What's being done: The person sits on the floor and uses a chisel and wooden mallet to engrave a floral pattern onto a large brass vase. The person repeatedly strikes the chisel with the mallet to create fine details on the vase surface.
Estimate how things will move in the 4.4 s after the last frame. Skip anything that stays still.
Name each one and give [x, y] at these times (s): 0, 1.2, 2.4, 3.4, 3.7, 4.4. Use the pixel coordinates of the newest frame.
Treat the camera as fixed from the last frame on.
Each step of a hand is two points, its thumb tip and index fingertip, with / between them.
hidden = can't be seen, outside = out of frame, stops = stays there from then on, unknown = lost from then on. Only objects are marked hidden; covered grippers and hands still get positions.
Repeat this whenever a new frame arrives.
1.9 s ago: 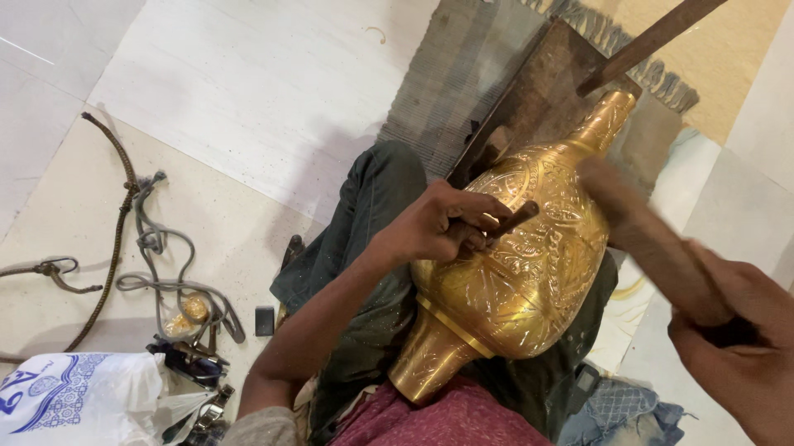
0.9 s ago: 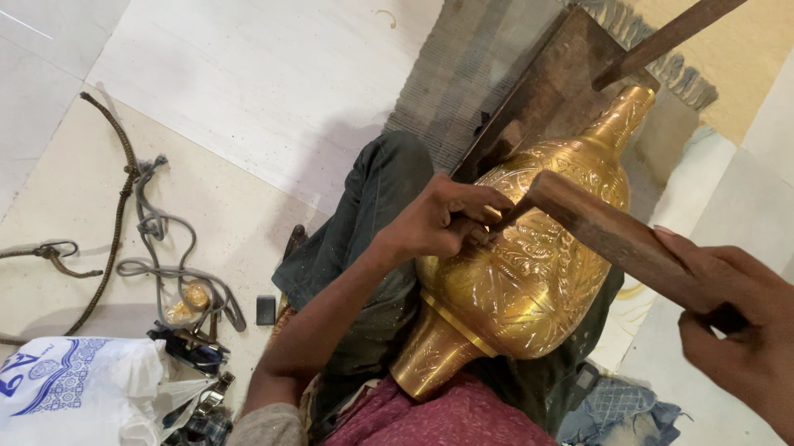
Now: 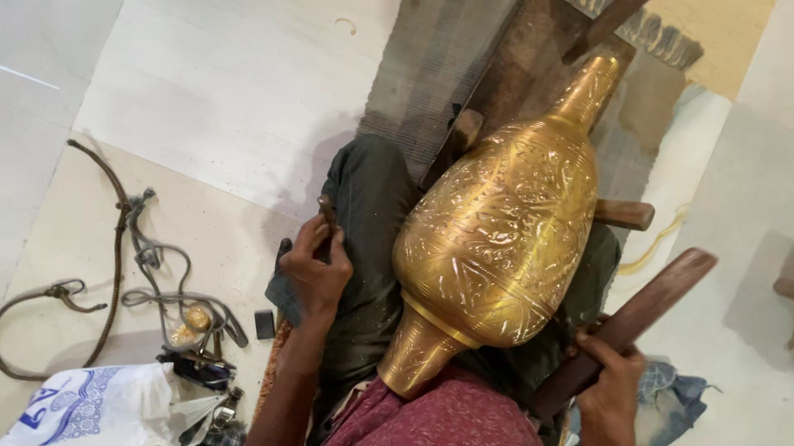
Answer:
engraved brass vase: [500, 232] [502, 233] [518, 216] stops
wooden mallet stick: [627, 328] [577, 292] [510, 347] [474, 302] [404, 340] [425, 313]
small metal chisel: [328, 217] [408, 134] [321, 212] hidden hidden hidden
left hand: [340, 231]/[332, 213] [425, 99]/[439, 124] [341, 237]/[336, 221] [422, 298]/[414, 310] [443, 320]/[438, 298] [408, 302]/[400, 285]
right hand: [584, 333]/[597, 317] [522, 284]/[523, 270] [458, 367]/[464, 355] [532, 362]/[552, 324] [542, 394]/[551, 334] [557, 377]/[579, 329]

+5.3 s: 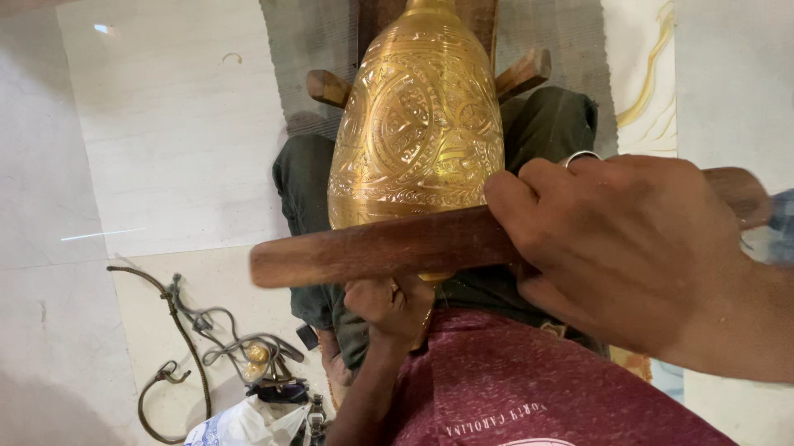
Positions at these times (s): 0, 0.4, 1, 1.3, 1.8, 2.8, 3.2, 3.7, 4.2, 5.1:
wooden mallet stick: [459, 238] [438, 243] [358, 234] [396, 221] [463, 230] [526, 225] [637, 218] [659, 245] [594, 260] [450, 187]
small metal chisel: hidden hidden hidden hidden hidden hidden [454, 248] [452, 252] [375, 246] [391, 236]
left hand: [405, 263]/[401, 256] [411, 262]/[411, 255] [402, 257]/[409, 249] [401, 260]/[413, 235] [405, 259]/[420, 252] [421, 261]/[419, 268] [423, 252]/[436, 239] [420, 251]/[435, 239] [391, 234]/[386, 231] [409, 235]/[397, 213]
right hand: [531, 274]/[528, 222] [527, 264]/[534, 217] [513, 253]/[523, 221] [544, 261]/[544, 220] [559, 251]/[570, 220] [613, 257]/[613, 221] [626, 238]/[634, 216] [624, 236]/[643, 234] [580, 289]/[587, 273] [522, 254]/[531, 205]

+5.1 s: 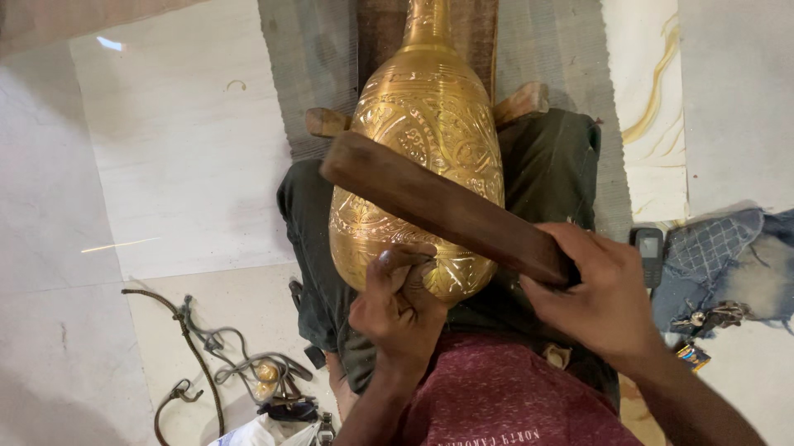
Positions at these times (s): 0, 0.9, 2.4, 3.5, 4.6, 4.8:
wooden mallet stick: [453, 211] [349, 280] [363, 240] [374, 199] [435, 211] [438, 121]
small metal chisel: [395, 263] hidden hidden [422, 254] [433, 252] [444, 239]
left hand: [413, 260]/[400, 241] [408, 271]/[403, 270] [401, 267]/[407, 259] [402, 264]/[419, 243] [429, 282]/[430, 232] [428, 271]/[432, 225]
right hand: [527, 277]/[535, 228] [552, 299]/[529, 234] [559, 275]/[538, 221] [546, 261]/[549, 221] [579, 257]/[566, 213] [575, 261]/[565, 220]

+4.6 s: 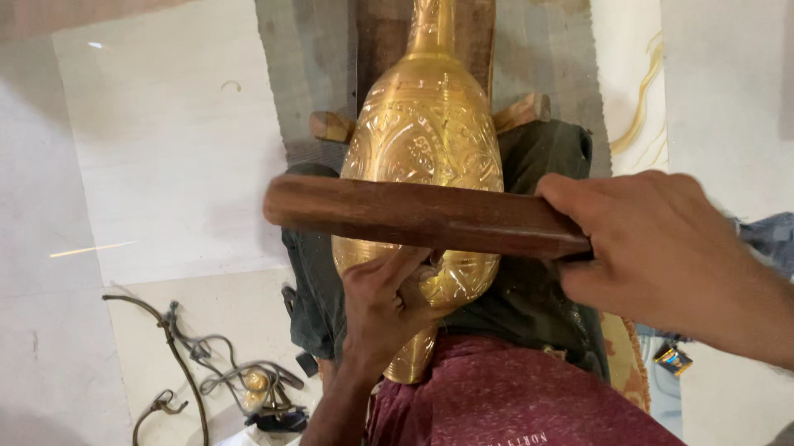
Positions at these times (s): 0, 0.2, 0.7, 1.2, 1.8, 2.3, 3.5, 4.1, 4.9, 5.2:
wooden mallet stick: [434, 217] [439, 129] [451, 203] [465, 156] [461, 224] [506, 203] [575, 163] [594, 186] [588, 170] [557, 159]
small metal chisel: [431, 258] [441, 244] [440, 252] [444, 245] [436, 262] [452, 247] [303, 246] [445, 193] [468, 202] [468, 205]
left hand: [426, 288]/[428, 237] [425, 276]/[430, 231] [412, 273]/[428, 237] [416, 274]/[428, 233] [420, 273]/[427, 232] [435, 271]/[445, 222] [329, 252]/[305, 236] [442, 245]/[435, 188] [460, 253]/[451, 189] [460, 258]/[452, 194]
right hand: [575, 263]/[563, 220] [571, 267]/[562, 227] [581, 274]/[573, 232] [577, 278]/[582, 237] [585, 273]/[578, 226] [607, 246]/[593, 210] [534, 216]/[537, 206] [559, 260]/[571, 244] [670, 215]/[638, 128] [650, 210]/[619, 130]

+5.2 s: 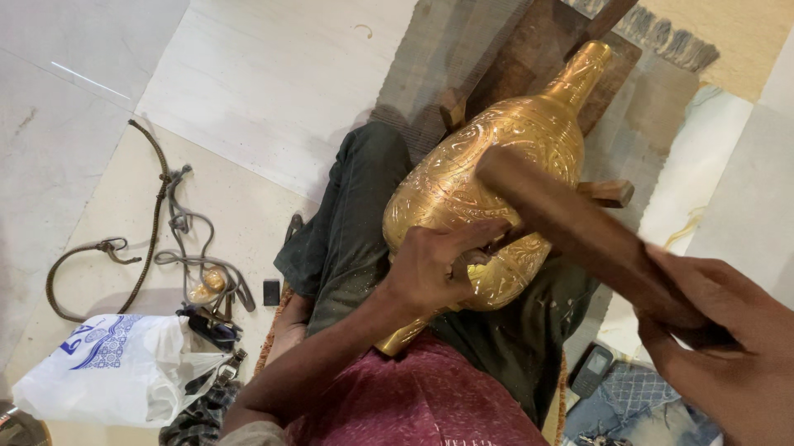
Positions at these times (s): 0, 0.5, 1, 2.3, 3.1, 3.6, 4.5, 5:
wooden mallet stick: [598, 244] [677, 204] [583, 243] [564, 241] [596, 207] [564, 237] [579, 254] [644, 224]
small metal chisel: [506, 238] [507, 237] [500, 242] [492, 247] [498, 241] [494, 247] [494, 254] [501, 244]
right hand: [648, 324]/[663, 248] [647, 315]/[662, 234] [638, 315]/[639, 233] [631, 314]/[624, 231] [630, 303]/[634, 219] [627, 308]/[622, 226] [659, 336]/[646, 253] [639, 323]/[644, 236]

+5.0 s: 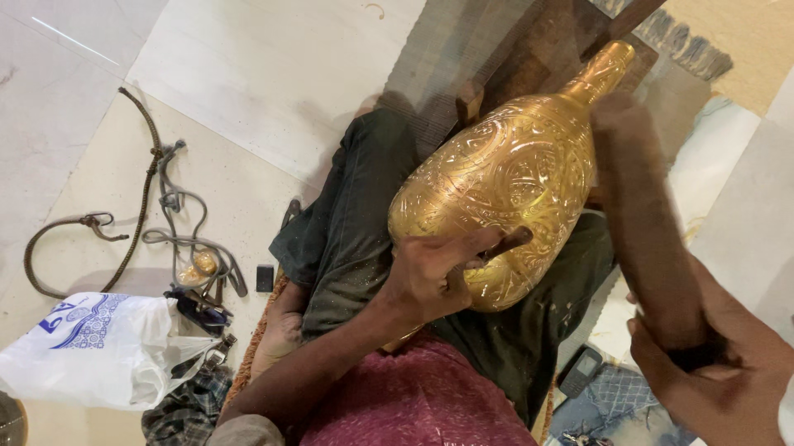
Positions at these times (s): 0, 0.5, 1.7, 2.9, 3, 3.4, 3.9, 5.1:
wooden mallet stick: [651, 233] [592, 258] [599, 244] [589, 247] [570, 258] [583, 263] [560, 268] [533, 266]
small metal chisel: [505, 244] [500, 249] [505, 251] [500, 254] [491, 257] [489, 256] [471, 264] [456, 266]
left hand: [467, 273]/[496, 229] [462, 270]/[495, 228] [467, 270]/[495, 231] [454, 264]/[492, 234] [451, 265]/[490, 234] [446, 260]/[485, 235] [442, 263]/[474, 245] [427, 266]/[451, 255]
right hand: [638, 331]/[651, 246] [651, 350]/[652, 270] [635, 333]/[646, 251] [636, 336]/[639, 250] [637, 342]/[640, 258] [636, 338]/[631, 261] [625, 339]/[612, 257] [618, 353]/[592, 265]

